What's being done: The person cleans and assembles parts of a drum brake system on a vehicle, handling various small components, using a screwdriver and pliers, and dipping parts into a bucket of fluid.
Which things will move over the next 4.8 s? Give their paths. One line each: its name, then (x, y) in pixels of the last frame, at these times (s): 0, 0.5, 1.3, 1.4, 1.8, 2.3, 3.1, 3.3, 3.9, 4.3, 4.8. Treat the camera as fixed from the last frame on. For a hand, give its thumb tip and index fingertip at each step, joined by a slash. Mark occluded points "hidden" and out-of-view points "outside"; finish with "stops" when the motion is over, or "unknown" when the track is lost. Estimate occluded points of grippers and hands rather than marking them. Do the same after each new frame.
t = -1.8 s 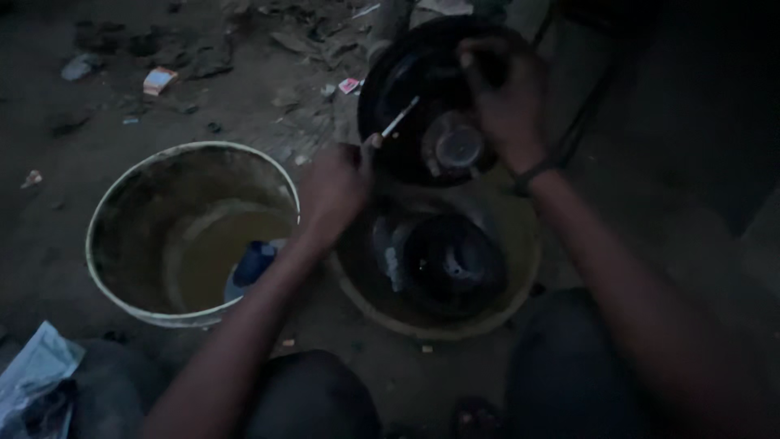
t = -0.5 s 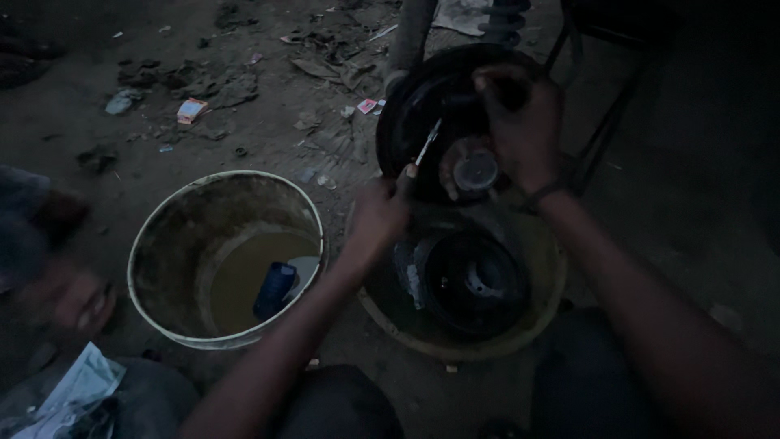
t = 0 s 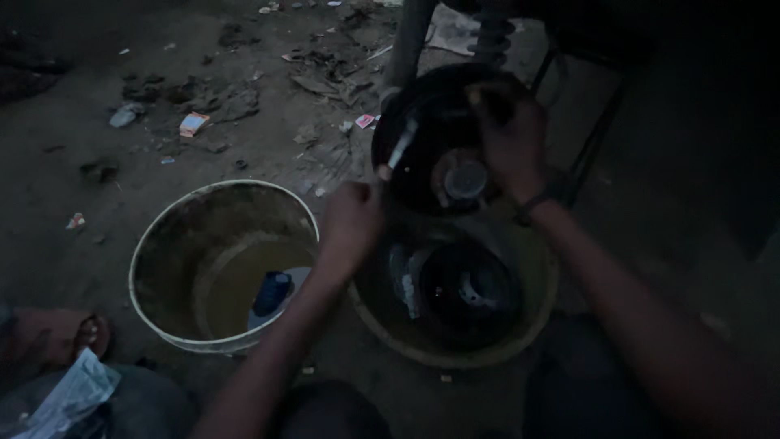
green-handled screwdriver: (390, 167) (391, 149) (394, 178) (392, 181) (348, 264) (358, 262) (428, 276) (430, 279) (456, 278) (454, 229) hidden
blue plastic cup: (272, 294) (272, 294) (272, 294) (272, 294) (272, 294) (272, 294) (272, 294) (272, 294) (292, 269) (379, 177) (446, 237)
left hand: (383, 175)/(373, 195) (385, 161)/(374, 179) (383, 190)/(377, 194) (381, 196)/(374, 202) (371, 266)/(353, 264) (358, 267)/(344, 267) (316, 210)/(307, 208) (284, 270)/(276, 268) (286, 265)/(280, 258) (315, 225)/(305, 206) (432, 257)/(426, 217)
right hand: (475, 98)/(475, 90) (473, 104)/(474, 96) (475, 103)/(474, 94) (476, 102)/(476, 91) (406, 271)/(384, 252) (424, 258)/(428, 265) (462, 280)/(459, 278) (460, 281)/(469, 277) (475, 279)/(482, 278) (455, 264)/(465, 263) (434, 263)/(421, 241)

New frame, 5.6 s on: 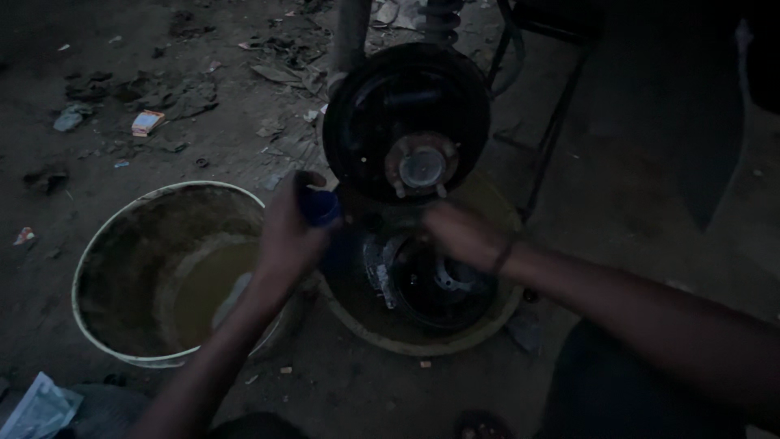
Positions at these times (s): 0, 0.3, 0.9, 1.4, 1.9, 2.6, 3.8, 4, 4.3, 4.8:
blue plastic cup: (323, 223) (297, 190) (249, 84) (316, 108) (301, 109) (272, 83) (255, 114) (254, 136) (302, 86) (300, 91)
left hand: (342, 219)/(317, 182) (346, 218)/(310, 156) (325, 85)/(279, 64) (366, 98)/(323, 30) (358, 109)/(319, 60) (337, 116)/(285, 37) (320, 122)/(260, 41) (331, 160)/(298, 71) (355, 127)/(297, 32) (361, 133)/(308, 31)
right hand: (432, 241)/(430, 234) (442, 260)/(445, 257) (392, 91)/(377, 68) (348, 198)/(348, 162) (303, 195)/(329, 147) (285, 154)/(326, 100) (303, 174)/(319, 123) (342, 219)/(349, 185) (315, 160)/(327, 130) (312, 210)/(336, 169)

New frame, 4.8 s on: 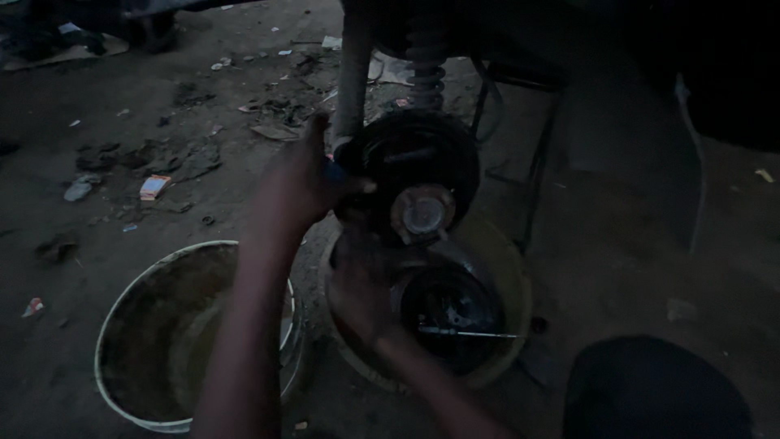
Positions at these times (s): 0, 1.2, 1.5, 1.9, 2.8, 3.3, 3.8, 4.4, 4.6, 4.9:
blue plastic cup: (331, 178) (300, 159) (339, 150) (297, 160) (352, 157) (298, 171) (315, 227) (348, 198) (322, 207) (307, 197)
left hand: (371, 191)/(319, 107) (367, 147)/(354, 92) (363, 159)/(331, 103) (369, 157)/(367, 93) (364, 155)/(334, 98) (374, 158)/(367, 99) (358, 193)/(342, 147) (377, 182)/(359, 129) (339, 203)/(325, 142) (382, 192)/(381, 121)
right hand: (326, 263)/(347, 222) (454, 200)/(437, 162) (474, 203)/(445, 177) (460, 219)/(433, 198) (458, 234)/(441, 177) (439, 174)/(425, 173) (434, 181)/(419, 183) (449, 186)/(418, 197) (426, 169)/(401, 180) (414, 189)/(407, 174)

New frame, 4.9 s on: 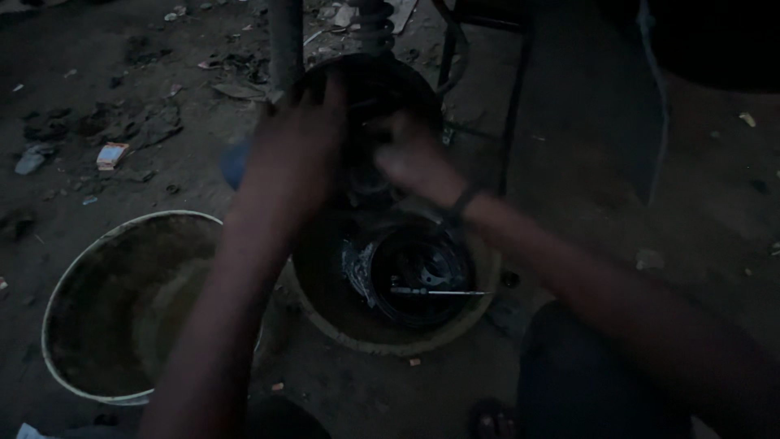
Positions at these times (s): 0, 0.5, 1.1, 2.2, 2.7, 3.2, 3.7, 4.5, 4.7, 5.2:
blue plastic cup: (247, 161) (254, 177) hidden (172, 330) (189, 302) (206, 274) (223, 248) (292, 217) (285, 234) (323, 168)
left hand: (331, 153)/(322, 74) (297, 152)/(283, 93) (367, 86)/(382, 32) (159, 271)/(133, 262) (218, 279)/(199, 263) unknown
right hand: (372, 150)/(367, 134) (428, 169)/(413, 134) (441, 178)/(430, 134) (423, 218)/(422, 174) (472, 193)/(451, 176) (428, 228)/(405, 203) (446, 261)/(418, 229) (386, 216)/(380, 205) (414, 212)/(394, 199) (418, 211)/(387, 207)

